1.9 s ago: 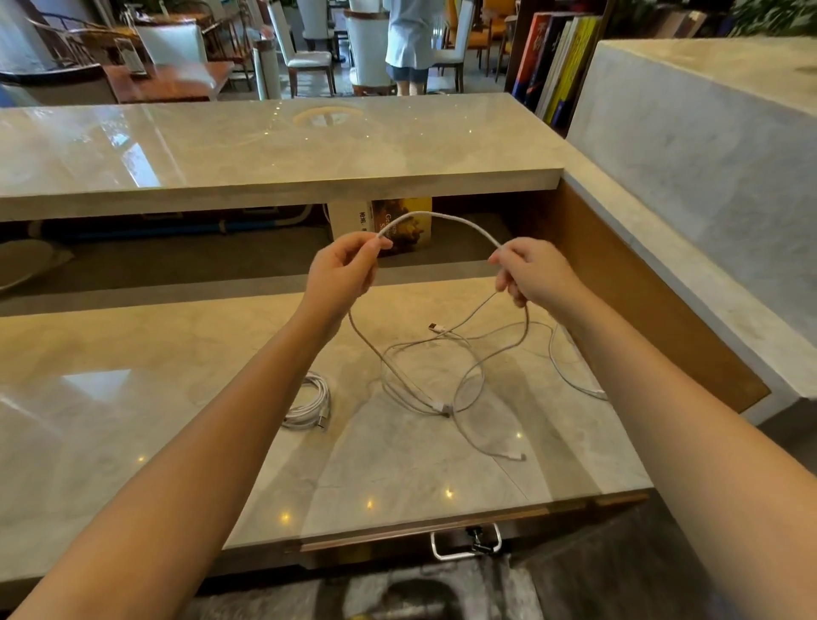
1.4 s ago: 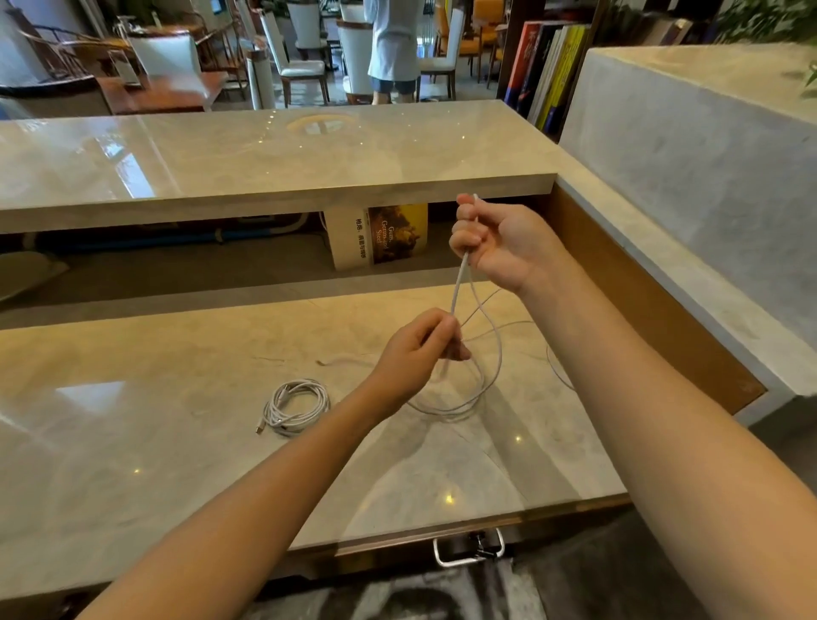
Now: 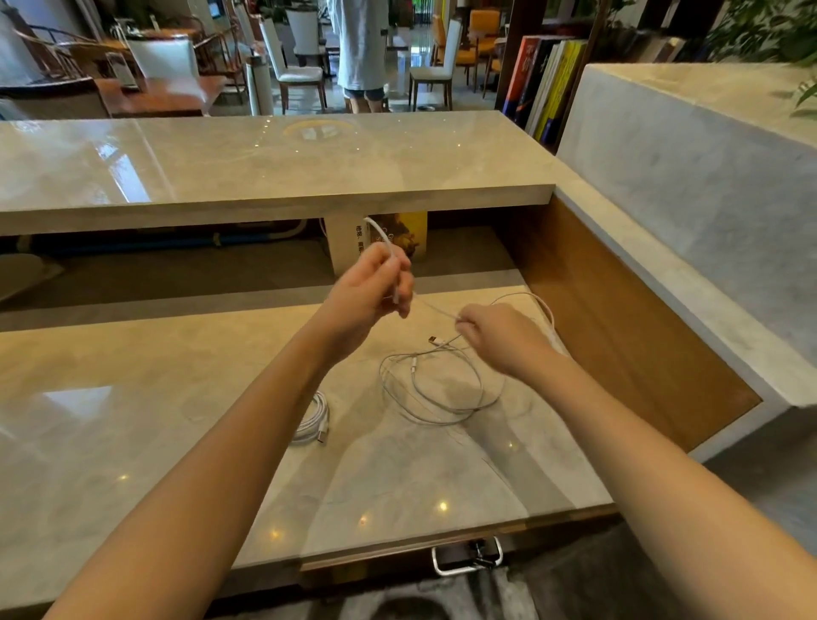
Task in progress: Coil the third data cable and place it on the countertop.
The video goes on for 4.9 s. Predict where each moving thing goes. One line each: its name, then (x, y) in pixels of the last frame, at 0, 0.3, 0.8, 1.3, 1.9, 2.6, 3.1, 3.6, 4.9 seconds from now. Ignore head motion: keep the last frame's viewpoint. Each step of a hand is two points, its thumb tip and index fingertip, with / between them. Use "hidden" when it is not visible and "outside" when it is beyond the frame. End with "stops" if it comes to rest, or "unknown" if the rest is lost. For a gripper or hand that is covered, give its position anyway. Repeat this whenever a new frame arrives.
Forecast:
light grey data cable: (396, 275) (391, 290) (424, 321) (422, 305) (387, 253) (397, 277) (406, 329) (378, 305) (408, 321)
left hand: (394, 262)/(410, 268) (410, 304)/(420, 320) (421, 306)/(408, 339) (390, 288)/(390, 310) (329, 224)/(347, 231) (384, 265)/(399, 294) (391, 287)/(412, 308) (348, 275)/(355, 291) (376, 296)/(395, 317)
right hand: (460, 318)/(462, 327) (430, 291)/(437, 286) (423, 271)/(430, 299) (453, 233)/(438, 260) (451, 309)/(441, 327) (403, 276)/(415, 257) (408, 283)/(407, 306) (446, 297)/(452, 307) (416, 299)/(395, 328)

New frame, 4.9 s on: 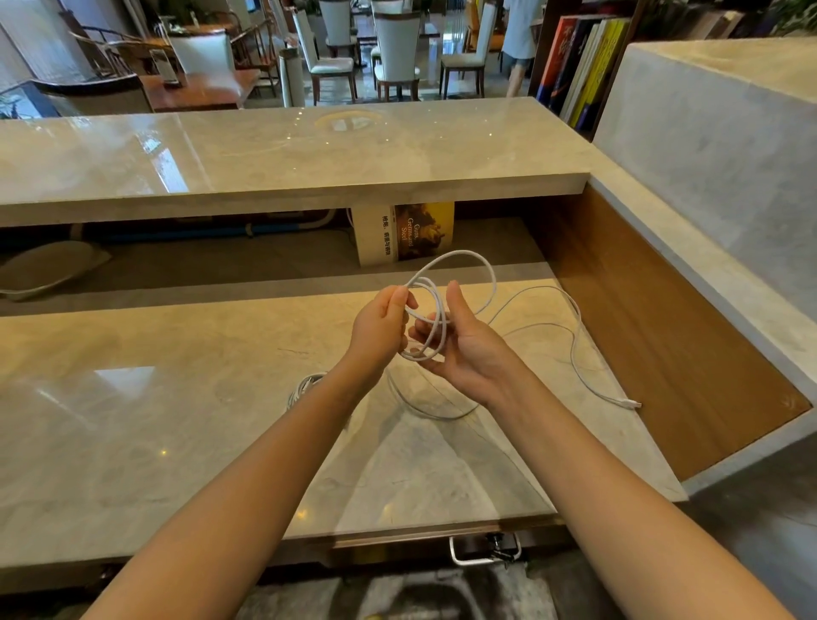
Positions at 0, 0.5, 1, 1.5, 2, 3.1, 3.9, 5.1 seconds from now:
light grey data cable: (431, 311) (430, 308) (397, 284) (390, 272) (422, 278) (438, 311) (435, 307) (427, 338)
left hand: (400, 285)/(418, 306) (393, 292)/(414, 307) (358, 267)/(373, 281) (338, 246)/(353, 251) (385, 252)/(401, 266) (408, 284)/(426, 294) (381, 281)/(401, 283) (425, 292)/(419, 330)
right hand: (440, 289)/(418, 318) (412, 330)/(419, 324) (464, 326)/(458, 338) (488, 347)/(485, 351) (435, 322)/(429, 326) (446, 321)/(440, 320) (475, 292)/(457, 319) (440, 322)/(442, 340)

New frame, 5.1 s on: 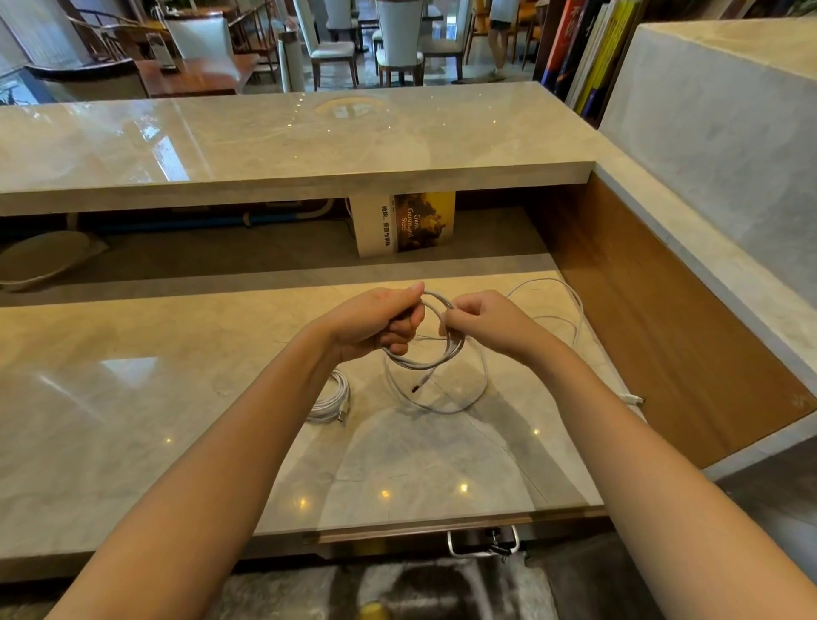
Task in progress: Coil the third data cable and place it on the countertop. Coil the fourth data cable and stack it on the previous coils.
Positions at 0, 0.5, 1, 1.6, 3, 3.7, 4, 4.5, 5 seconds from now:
light grey data cable: (425, 332) (432, 344) (406, 345) (414, 335) (371, 337) (320, 369) (316, 386) stops
white data cable: (479, 364) (479, 364) (479, 364) (479, 364) (479, 364) (479, 364) (479, 364) (479, 364) (437, 320)
left hand: (423, 285)/(417, 324) (422, 299)/(426, 324) (390, 302)/(400, 320) (395, 294)/(409, 309) (340, 312)/(355, 319) (289, 365)/(294, 368) (292, 381)/(290, 379) (348, 347)/(354, 336) (438, 356)/(445, 355)
right hand: (438, 317)/(440, 335) (444, 290)/(432, 300) (487, 322)/(464, 326) (444, 347)/(420, 345) (389, 344)/(383, 344) (338, 369)/(345, 369) (334, 374)/(345, 361) (401, 379)/(410, 372) (432, 332)/(431, 326)

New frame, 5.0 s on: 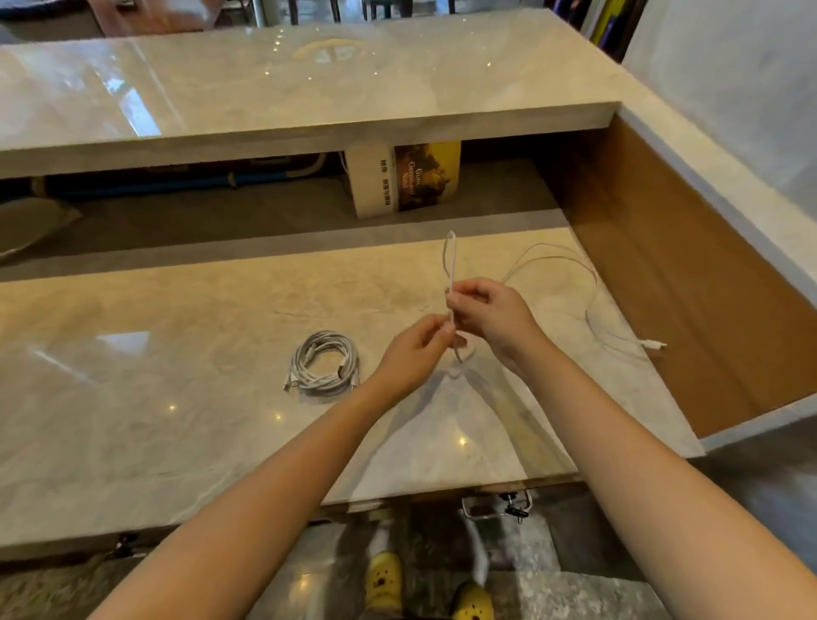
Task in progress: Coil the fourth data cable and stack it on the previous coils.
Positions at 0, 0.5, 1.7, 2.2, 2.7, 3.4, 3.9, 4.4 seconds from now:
white data cable: (453, 288) (452, 267) (409, 175) (438, 226) (408, 140) (411, 227) (409, 212) (420, 213)
left hand: (452, 324)/(459, 323) (443, 243)/(466, 259) (436, 185)/(448, 172) (410, 146)/(424, 187) (354, 74)/(375, 74) (405, 192)/(420, 215) (369, 154)/(386, 179) (372, 187)/(379, 214)
right hand: (446, 300)/(444, 293) (462, 245)/(453, 255) (434, 215)/(441, 215) (455, 146)/(434, 204) (480, 152)/(455, 188) (456, 138)/(465, 153) (459, 217)/(455, 241) (445, 204)/(420, 220)

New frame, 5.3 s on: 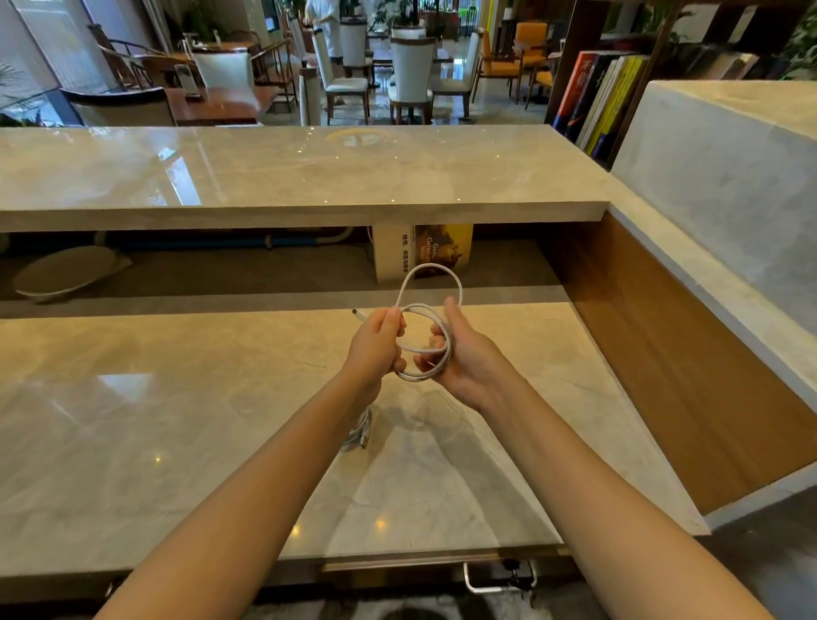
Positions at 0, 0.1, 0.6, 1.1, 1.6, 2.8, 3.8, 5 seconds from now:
white data cable: (426, 326) (424, 320) (427, 313) (380, 310) (400, 283) (429, 315) (452, 334) (436, 336)
left hand: (393, 308)/(407, 327) (390, 309)/(403, 328) (390, 289)/(400, 305) (334, 284)/(349, 297) (347, 262)/(367, 270) (397, 304)/(414, 314) (427, 310)/(442, 312) (380, 317)/(404, 315)
right hand: (438, 308)/(422, 330) (411, 347)/(418, 345) (439, 334)/(439, 338) (474, 347)/(464, 356) (439, 374)/(438, 371) (458, 318)/(451, 321) (474, 334)/(464, 340) (467, 325)/(447, 338)

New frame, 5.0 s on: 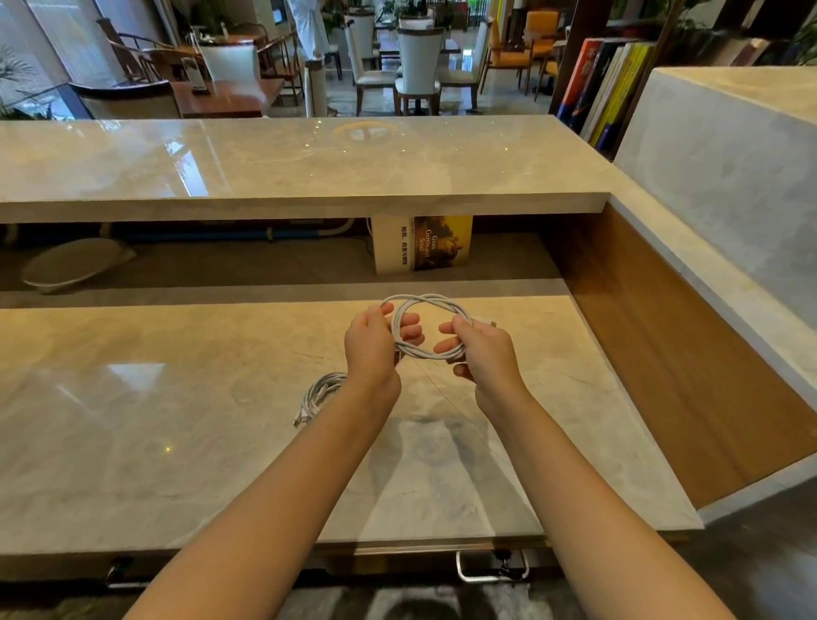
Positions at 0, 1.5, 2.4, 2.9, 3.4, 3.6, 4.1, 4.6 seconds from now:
white data cable: (428, 327) (416, 350) (416, 352) (417, 344) (415, 344) (410, 356) (400, 358) (398, 352)
left hand: (372, 307)/(397, 306) (412, 318)/(411, 317) (392, 291)/(409, 305) (397, 301)/(414, 296) (397, 310)/(414, 305) (392, 319)/(407, 316) (383, 316)/(393, 315) (373, 322)/(381, 314)
right hand: (459, 316)/(439, 329) (430, 302)/(414, 314) (457, 330)/(449, 328) (442, 330)/(421, 346) (434, 332)/(430, 336) (425, 355)/(426, 363) (437, 358)/(442, 362) (413, 362)/(410, 357)

